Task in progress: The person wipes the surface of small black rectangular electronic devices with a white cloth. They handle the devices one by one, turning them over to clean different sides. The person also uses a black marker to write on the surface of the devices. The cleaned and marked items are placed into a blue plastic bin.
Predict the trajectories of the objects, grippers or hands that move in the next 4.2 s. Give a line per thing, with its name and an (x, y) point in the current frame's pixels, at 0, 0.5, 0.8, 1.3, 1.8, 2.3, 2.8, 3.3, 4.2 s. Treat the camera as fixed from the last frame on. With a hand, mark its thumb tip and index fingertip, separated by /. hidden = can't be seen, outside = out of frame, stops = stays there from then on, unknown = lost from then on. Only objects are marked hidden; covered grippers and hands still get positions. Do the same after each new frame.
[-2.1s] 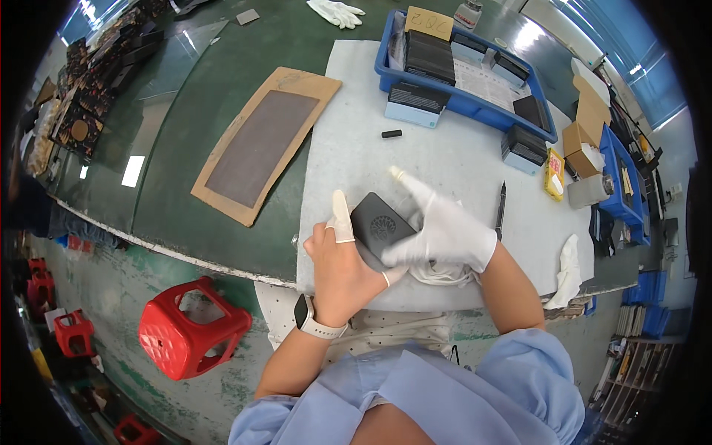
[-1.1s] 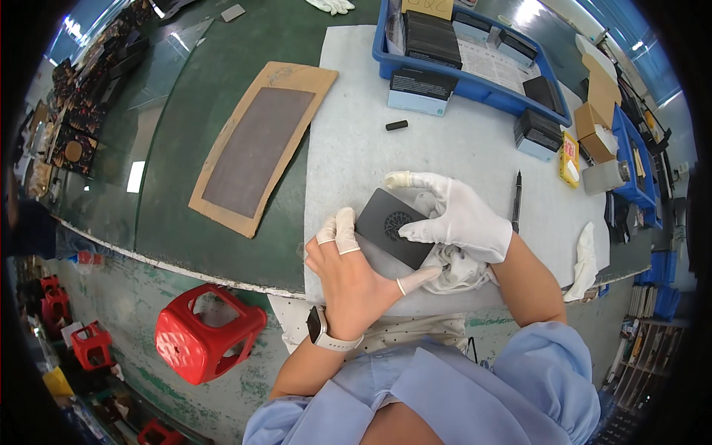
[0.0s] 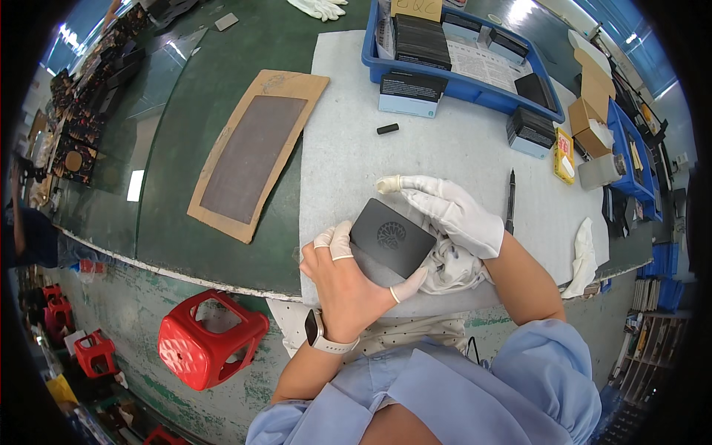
black card with round logo: (393, 237) (394, 238) (395, 238) (396, 238) (395, 242) (362, 254) (597, 188) (662, 161) hidden
right hand: (408, 197)/(384, 188) (407, 199)/(383, 190) (403, 207)/(383, 191) (406, 212)/(383, 189) (397, 234)/(379, 192) (374, 250)/(364, 199) (411, 241)/(392, 189) (657, 166)/(664, 169) (625, 166)/(624, 170)

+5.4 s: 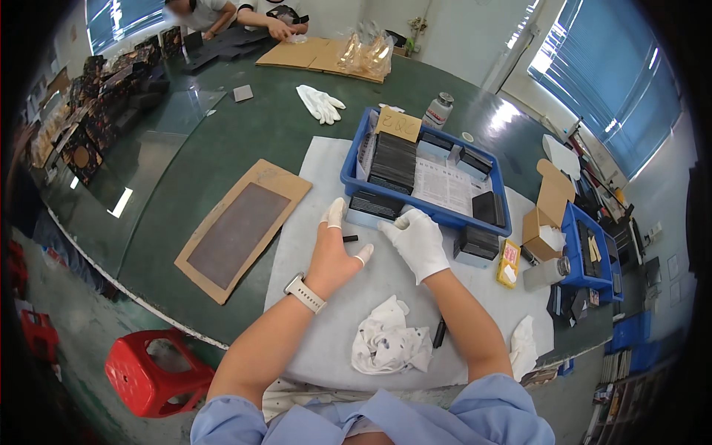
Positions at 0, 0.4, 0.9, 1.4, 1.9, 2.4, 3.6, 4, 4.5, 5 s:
stack of black and light blue cards: (373, 209) (371, 210) (371, 226) (362, 225) (379, 238) (454, 148) (434, 137) (433, 136) (435, 144) (435, 144)
left hand: (367, 247)/(338, 198) (369, 248)/(338, 199) (389, 253)/(346, 192) (383, 257)/(350, 187) (389, 278)/(366, 210) (398, 272)/(372, 213) (393, 265)/(374, 219) (394, 265)/(377, 219) (391, 260)/(375, 218) (384, 259)/(384, 225)
right hand: (383, 227)/(399, 231) (389, 222)/(402, 222) (379, 235)/(397, 210) (372, 241)/(386, 203) (382, 251)/(384, 216) (465, 151)/(467, 124) (420, 139)/(471, 140) (421, 140)/(472, 139) (441, 127)/(483, 122) (506, 240)/(538, 228)

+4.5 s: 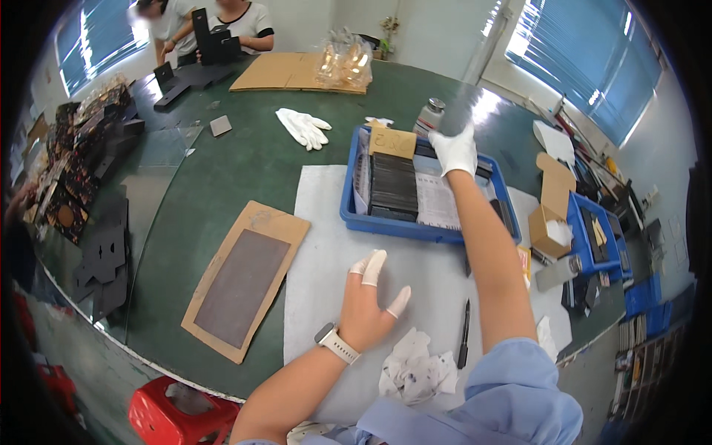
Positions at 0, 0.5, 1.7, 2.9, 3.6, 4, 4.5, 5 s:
black card with round logo: hidden hidden hidden (439, 342) (351, 343) (363, 352) stops
small stack of black cards: hidden hidden hidden (438, 344) (351, 344) (363, 353) stops
stained white cloth: (417, 368) (417, 368) (417, 368) (417, 368) (412, 367) (441, 345) (414, 343) (414, 343)
left hand: (403, 291)/(381, 252) (396, 291)/(392, 258) (408, 313)/(413, 292) (425, 357)/(439, 311) (356, 369)/(336, 327) (371, 375)/(343, 328) (351, 373)/(302, 337) (357, 372)/(323, 345)
right hand: (433, 137)/(475, 125) (516, 249)/(546, 230) (470, 251)/(522, 239) (472, 339)/(404, 296) (403, 371)/(387, 345) (412, 331)/(421, 292) outside/(251, 417) (362, 365)/(356, 340)

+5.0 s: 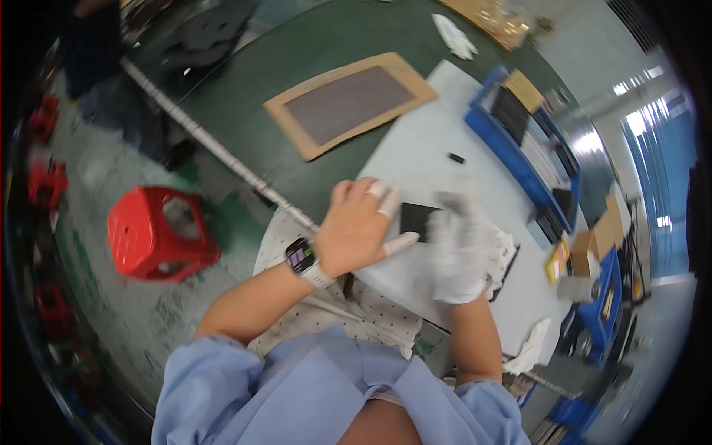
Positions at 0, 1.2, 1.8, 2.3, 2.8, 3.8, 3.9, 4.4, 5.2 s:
black card with round logo: (421, 222) (421, 223) (436, 222) (434, 227) (429, 215) (434, 211) (435, 212) (430, 223) (429, 238)
small stack of black cards: (421, 225) (433, 219) (439, 216) (445, 213) stops
left hand: (403, 238)/(394, 192) (394, 248)/(412, 190) (409, 251)/(421, 181) (406, 258)/(421, 183) (405, 245)/(412, 171) (422, 252)/(421, 178) (416, 253)/(423, 185) (418, 253)/(429, 198) (411, 269)/(433, 216)
right hand: (432, 219)/(445, 189) (491, 202)/(491, 187) (470, 204)/(479, 188) (493, 201)/(488, 193) (486, 210)/(495, 191) (408, 227)/(415, 198) (410, 227)/(415, 209) (486, 202)/(496, 189) (474, 211)/(484, 179)

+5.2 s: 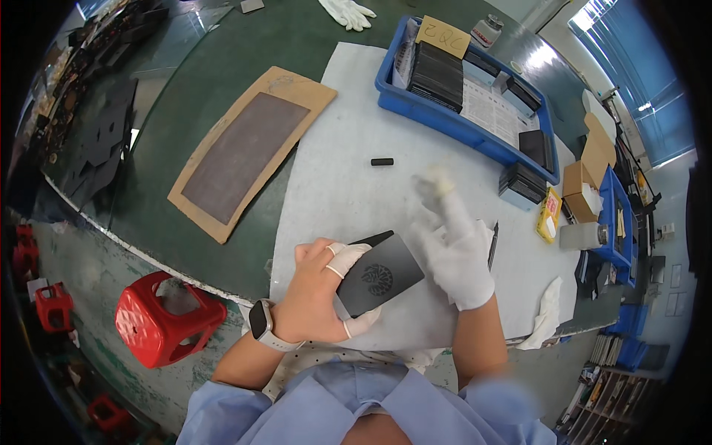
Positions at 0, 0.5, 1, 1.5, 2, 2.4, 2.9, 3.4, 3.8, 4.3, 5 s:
black card with round logo: (378, 276) (375, 244) (371, 248) (370, 251) (383, 244) (421, 159) (414, 134) stops
black card with round logo: hidden hidden hidden hidden (370, 271) (370, 271) (372, 267) (381, 271) (375, 265) (369, 259) (381, 248)
small stack of black cards: (369, 240) (369, 240) (369, 240) (369, 240) (369, 240) (369, 240) (370, 263) hidden hidden hidden (344, 270)
left hand: (373, 311)/(374, 252) (371, 285)/(331, 208) (367, 283)/(338, 222) (367, 286)/(337, 228) (366, 279)/(324, 201) (374, 300)/(353, 213) (367, 292)/(350, 216) (372, 298)/(332, 213) (374, 296)/(324, 209) (376, 298)/(326, 209) (374, 288)/(331, 214)
right hand: (425, 222)/(426, 179) (398, 260)/(404, 205) (405, 250)/(410, 207) (437, 210)/(440, 184) (403, 233)/(411, 192) (439, 180)/(457, 143) (442, 142)/(465, 129) (394, 238)/(413, 194) (412, 228)/(424, 194) (408, 239)/(413, 203) (427, 229)/(435, 194)

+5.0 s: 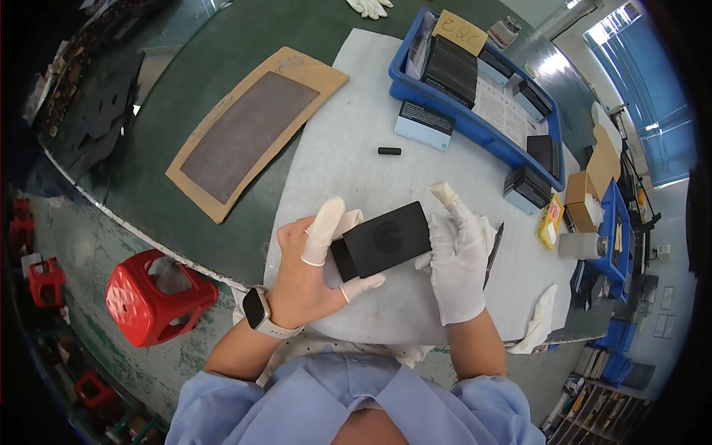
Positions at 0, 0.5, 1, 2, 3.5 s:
black card with round logo: (386, 238) (387, 242) (393, 248) (388, 220) (391, 294)
left hand: (372, 279)/(335, 198) (370, 285)/(326, 194) (370, 288)/(329, 198) (390, 285)/(365, 232) (376, 328)/(361, 285)
right hand: (431, 223)/(442, 188) (459, 208)/(448, 191) (458, 207)/(442, 192) (392, 242)/(422, 191) (417, 241)/(411, 203)

